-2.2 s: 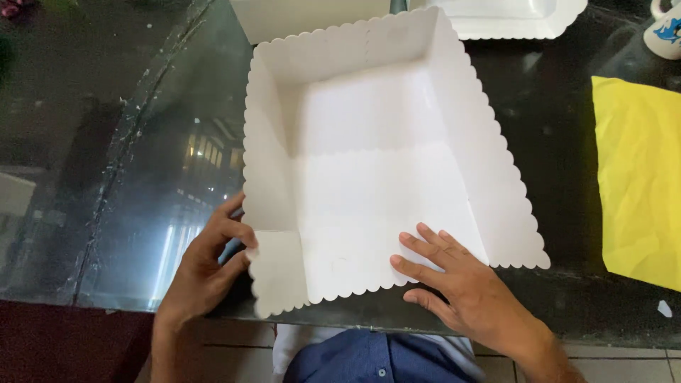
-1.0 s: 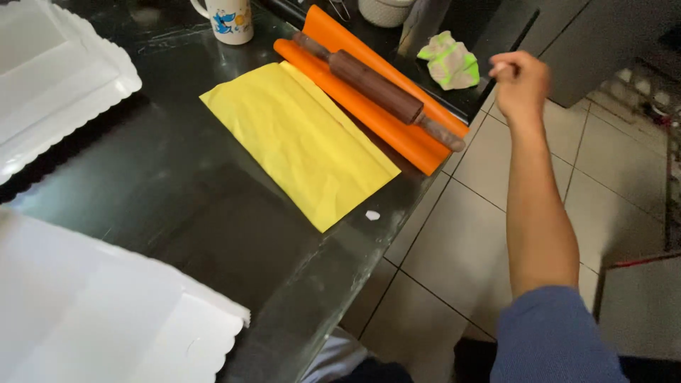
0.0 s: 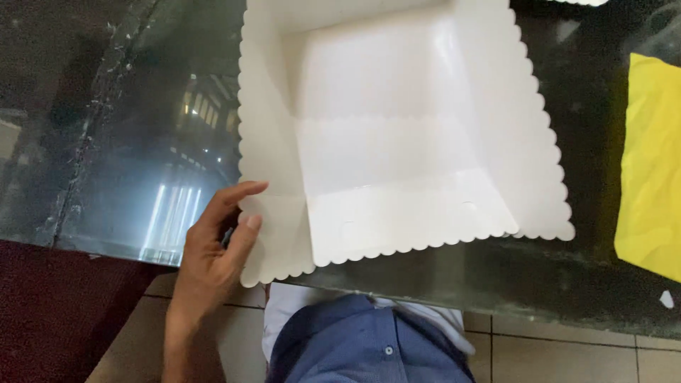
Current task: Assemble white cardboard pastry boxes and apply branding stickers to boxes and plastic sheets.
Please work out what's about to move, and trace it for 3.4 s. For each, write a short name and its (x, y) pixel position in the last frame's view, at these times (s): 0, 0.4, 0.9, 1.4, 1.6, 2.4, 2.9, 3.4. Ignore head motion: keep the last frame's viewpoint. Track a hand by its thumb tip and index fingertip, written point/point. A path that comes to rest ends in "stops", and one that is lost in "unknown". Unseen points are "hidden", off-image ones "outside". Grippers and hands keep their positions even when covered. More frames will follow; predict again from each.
large white scalloped cardboard box: (383, 128) (343, 123) (343, 133) (357, 136) (357, 138) (375, 134) (358, 134) (371, 121)
grey and green cloth: (538, 264) (367, 247) (360, 253) (365, 261) (364, 262) (372, 262) (421, 339) outside
left hand: (258, 218)/(261, 186) (240, 225)/(244, 194) (284, 288)/(304, 240) (281, 285)/(306, 240) (281, 286)/(306, 243) (278, 279)/(290, 241) (292, 272)/(289, 238) (406, 311)/(407, 260)
right hand: (545, 310)/(548, 294) (337, 213)/(336, 192) (324, 220)/(311, 193) (324, 218)/(305, 209) (326, 214)/(304, 204) (314, 217)/(304, 200) (431, 370)/(414, 367) (643, 303)/(649, 273)

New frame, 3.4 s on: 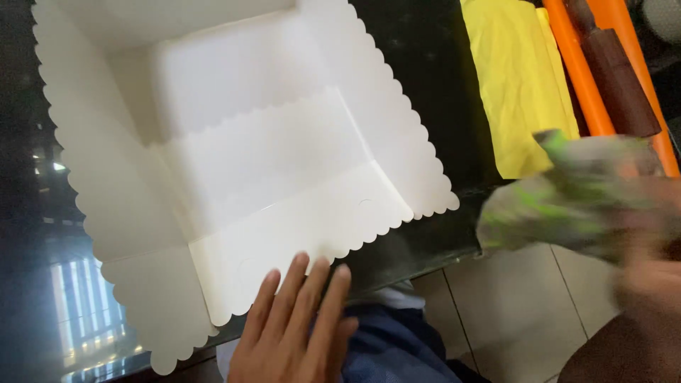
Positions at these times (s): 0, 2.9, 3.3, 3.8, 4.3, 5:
large white scalloped cardboard box: (255, 138) (407, 206) (407, 206) (341, 139) (330, 123) (289, 153)
left hand: (353, 319)/(338, 269) (585, 259)/(511, 113) (88, 227)/outside (195, 168)/(171, 119) (35, 151)/(107, 112) (176, 202)/(100, 122)
right hand: (541, 235)/(539, 208) outside/(647, 232) (580, 119)/(536, 68) (431, 114)/(413, 61) (511, 57)/(433, 53) (448, 145)/(390, 78)

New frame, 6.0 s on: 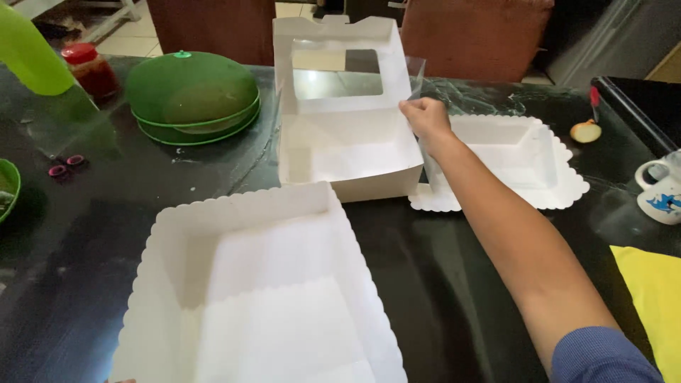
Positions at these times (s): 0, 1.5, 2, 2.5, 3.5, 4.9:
large white scalloped cardboard box: (266, 298) (292, 333) hidden hidden hidden hidden
large clear plastic sheet: (349, 90) (463, 335) (506, 336) (552, 336) stops
yellow sticker backing sheet: (654, 303) (654, 303) (654, 303) (654, 303) (656, 314) (676, 356)
left hand: (70, 372)/(69, 329) outside unknown
right hand: (399, 103)/(403, 109) outside outside outside outside outside

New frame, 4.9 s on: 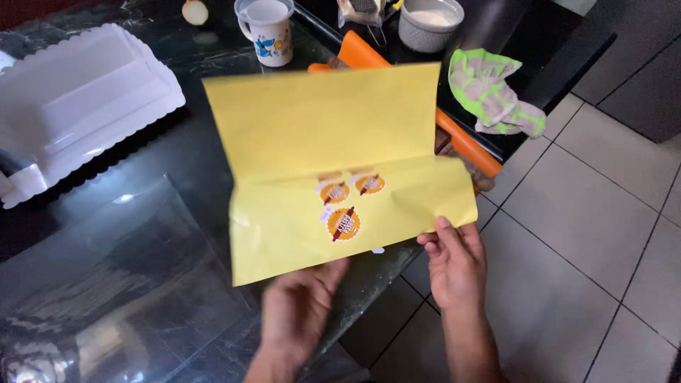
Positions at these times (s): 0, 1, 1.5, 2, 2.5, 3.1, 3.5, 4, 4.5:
yellow sticker backing sheet: (340, 176) (340, 176) (334, 182) (337, 180) (339, 182) (329, 185) (329, 188) (298, 194) (324, 200)
round orange logo sticker: (343, 224) (334, 235) (337, 229) (342, 229) (343, 230) (329, 231) (328, 224) (327, 271) (189, 353)
left hand: (315, 277)/(325, 252) (318, 254)/(338, 255) (332, 252)/(341, 258) (330, 256)/(345, 263) (338, 257)/(353, 265) (339, 258)/(348, 266) (343, 262)/(351, 273) (277, 276)/(318, 282) outside
right hand: (446, 219)/(445, 206) (340, 254)/(337, 233) (344, 251)/(340, 234) (343, 249)/(346, 230) (349, 239)/(352, 235) (341, 237)/(339, 231) (325, 227)/(322, 219) (314, 272)/(313, 219) (293, 315)/(281, 271)

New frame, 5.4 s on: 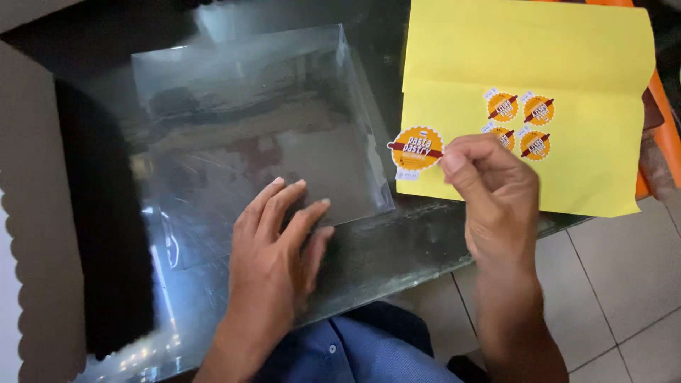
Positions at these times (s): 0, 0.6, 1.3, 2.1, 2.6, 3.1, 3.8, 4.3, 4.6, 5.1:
large clear plastic sheet: (261, 144) (250, 139) (248, 145) (245, 145) (245, 145) (248, 146) (241, 147) (243, 142) (245, 141) (249, 137)
round orange logo sticker: (416, 149) (349, 190) (343, 189) stops
left hand: (322, 234)/(321, 202) (315, 227)/(302, 192) (315, 229)/(307, 205) (308, 248)/(335, 205) (310, 241)/(343, 202) (316, 236)/(316, 215) (311, 243)/(320, 217) (311, 245)/(322, 220) (305, 245)/(319, 217) (313, 235)/(310, 218)
right hand: (449, 159)/(451, 161) (378, 186)/(371, 192) (370, 185)/(367, 190) (367, 187)/(366, 191) (369, 186)/(367, 191) (367, 232)/(356, 205) (362, 216)/(348, 187) (340, 217)/(320, 192) (362, 205)/(345, 176) (339, 230)/(319, 200)

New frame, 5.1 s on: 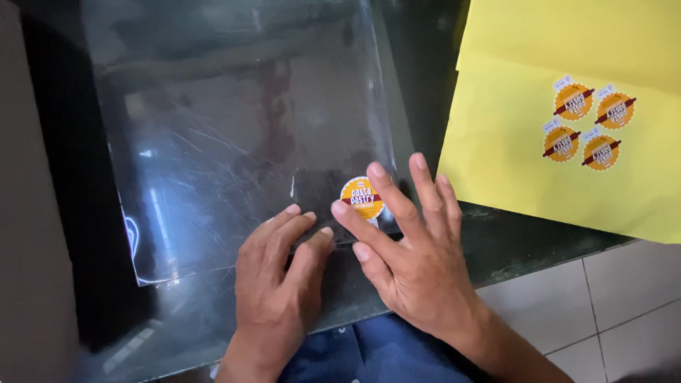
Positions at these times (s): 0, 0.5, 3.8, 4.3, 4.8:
large clear plastic sheet: (247, 122) (258, 124) hidden outside outside
round orange logo sticker: (362, 199) (404, 173) hidden hidden hidden
small clear plastic sheet: hidden hidden outside (355, 196) (350, 207)
left hand: (325, 250)/(324, 233) (311, 261)/(306, 238) unknown
right hand: (357, 247)/(335, 211) (396, 216)/(389, 176) outside (393, 284)/(347, 137) (493, 218)/(502, 190)

